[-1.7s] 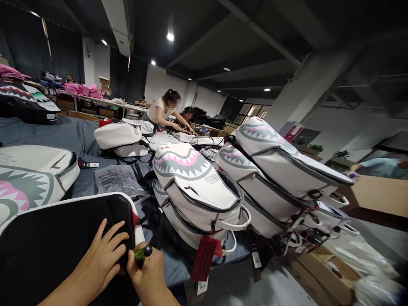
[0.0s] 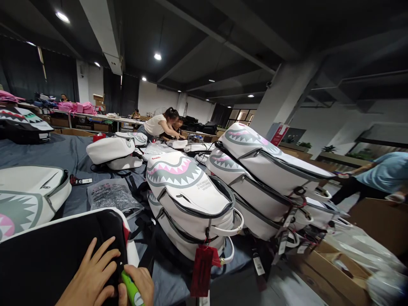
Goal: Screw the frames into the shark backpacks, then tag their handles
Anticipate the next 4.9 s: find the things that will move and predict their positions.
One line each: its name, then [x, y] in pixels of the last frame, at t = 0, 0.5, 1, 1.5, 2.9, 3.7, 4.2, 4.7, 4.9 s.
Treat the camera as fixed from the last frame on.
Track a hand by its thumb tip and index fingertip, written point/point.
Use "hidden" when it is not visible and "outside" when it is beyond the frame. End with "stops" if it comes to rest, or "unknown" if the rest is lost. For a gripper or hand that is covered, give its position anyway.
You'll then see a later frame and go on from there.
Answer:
white shark backpack with black back panel: [64, 262] [63, 262] [65, 262] [55, 275] outside outside outside outside outside
green electric screwdriver: [132, 290] [133, 290] [133, 289] [134, 288] [145, 274] [142, 267] [142, 270] [131, 279] [136, 279]
left hand: [108, 280]/[116, 273] [110, 279]/[116, 273] [109, 279]/[117, 273] [106, 282]/[119, 271] [114, 283]/[113, 273] [117, 283]/[114, 272] [119, 281]/[116, 268] [116, 283]/[115, 268] [116, 284]/[114, 265]
right hand: [121, 287]/[123, 271] [122, 286]/[124, 270] [124, 286]/[124, 270] [125, 283]/[127, 268] [128, 273]/[127, 272] [127, 267]/[126, 272] [126, 270]/[126, 269] [121, 269]/[121, 274] [121, 272]/[122, 271]

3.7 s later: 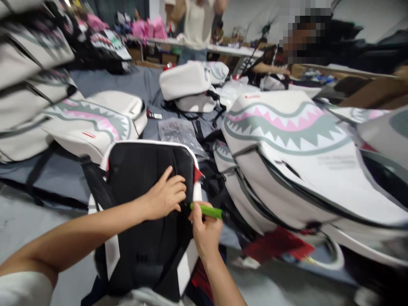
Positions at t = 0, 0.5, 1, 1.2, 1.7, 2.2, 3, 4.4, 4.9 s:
white shark backpack with black back panel: [148, 217] [151, 205] [146, 202] [149, 205] [150, 223] [118, 299] [164, 262] [174, 237] [175, 234]
green electric screwdriver: [208, 211] [208, 212] [197, 214] [201, 216] [186, 260] outside [211, 258] [198, 235] [195, 222]
left hand: [183, 208]/[181, 199] [184, 207]/[183, 197] [182, 206]/[182, 196] [181, 207]/[182, 195] [186, 216]/[177, 216] unknown
right hand: [194, 203]/[191, 205] [193, 205]/[191, 202] [191, 204]/[188, 205] [190, 205]/[188, 203] [182, 248]/[173, 238] outside [198, 232]/[190, 224] [185, 226]/[181, 213] [185, 217]/[179, 209]

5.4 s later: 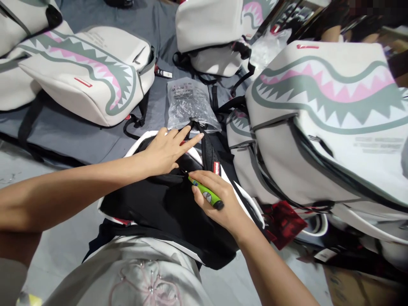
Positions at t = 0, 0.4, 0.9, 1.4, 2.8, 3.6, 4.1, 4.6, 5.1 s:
white shark backpack with black back panel: [180, 197] [181, 201] [181, 202] [180, 201] [173, 199] [173, 199] [181, 202] [189, 203] [192, 203]
green electric screwdriver: [206, 193] [196, 179] [188, 179] [189, 176] [182, 172] [180, 175] [174, 176] [173, 181] [160, 191]
left hand: [178, 163]/[201, 135] [172, 160]/[199, 133] [163, 166]/[184, 126] [159, 158]/[175, 128] [157, 158]/[170, 128] [157, 157]/[169, 129] [146, 161]/[169, 127] [139, 157]/[167, 127] [130, 157]/[151, 125]
right hand: [195, 188]/[187, 178] [184, 174]/[177, 169] [178, 175]/[175, 171] [177, 174]/[174, 167] [169, 170]/[167, 165] [168, 171]/[167, 166] [164, 172]/[163, 167] [164, 176]/[163, 170] [153, 186]/[151, 181]

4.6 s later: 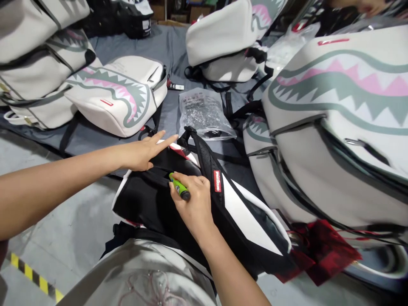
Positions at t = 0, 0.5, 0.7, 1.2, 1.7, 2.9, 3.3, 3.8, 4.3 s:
white shark backpack with black back panel: [198, 212] [202, 213] [205, 214] [195, 209] [187, 206] [184, 206] [182, 205] [181, 197] [174, 190]
green electric screwdriver: [180, 188] [167, 197] [171, 192] [154, 181] [154, 178] [157, 178] [156, 179] [152, 173] hidden
left hand: [149, 164]/[176, 136] [142, 164]/[161, 134] [141, 166]/[163, 134] [141, 163]/[162, 135] [142, 162]/[162, 136] [141, 162]/[162, 137] stops
right hand: [172, 182]/[170, 177] [160, 192]/[158, 186] [160, 190]/[161, 181] [147, 181]/[143, 172] [149, 178]/[143, 170] [150, 178]/[143, 170] [150, 178]/[144, 170] [145, 176]/[139, 171] [212, 139]/[215, 136]

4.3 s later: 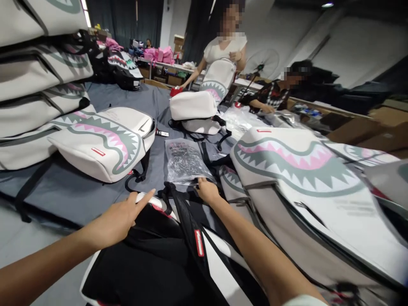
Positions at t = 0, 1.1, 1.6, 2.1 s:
white shark backpack with black back panel: [169, 259] [169, 280] [164, 298] [164, 278]
green electric screwdriver: hidden [223, 232] [161, 226] hidden
black card tag with pink logo: hidden [189, 233] [150, 228] hidden
left hand: [128, 218]/[154, 192] [131, 222]/[150, 191] [118, 255]/[127, 242] [122, 244]/[115, 220]
right hand: [197, 186]/[198, 183] [197, 229]/[199, 225] [162, 228]/[152, 220] [149, 238]/[143, 237]

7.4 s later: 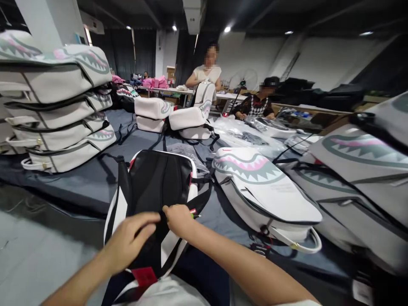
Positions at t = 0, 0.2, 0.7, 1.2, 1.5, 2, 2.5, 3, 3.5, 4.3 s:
white shark backpack with black back panel: [156, 208] [162, 210] [171, 210] [176, 203] [174, 198] [173, 196] [173, 195] [173, 194] [174, 200] [193, 199]
green electric screwdriver: hidden [197, 210] [211, 220] [225, 220] [227, 208] [224, 212] [222, 211] [221, 210] [221, 209] [243, 212]
left hand: [154, 216]/[160, 204] [164, 202]/[162, 186] [207, 211]/[203, 204] [201, 189]/[195, 181] [198, 205]/[199, 195] [196, 208]/[199, 201] [196, 206]/[197, 201] [196, 206]/[198, 202] [196, 207]/[198, 201] [203, 185]/[198, 179]
right hand: [170, 220]/[166, 215] [197, 218]/[196, 216] [207, 216]/[215, 206] [217, 210]/[218, 205] [248, 198]/[220, 196] [210, 203]/[212, 208] [208, 203]/[210, 207] [208, 202]/[210, 206] [208, 202]/[209, 207] [217, 191]/[214, 182]

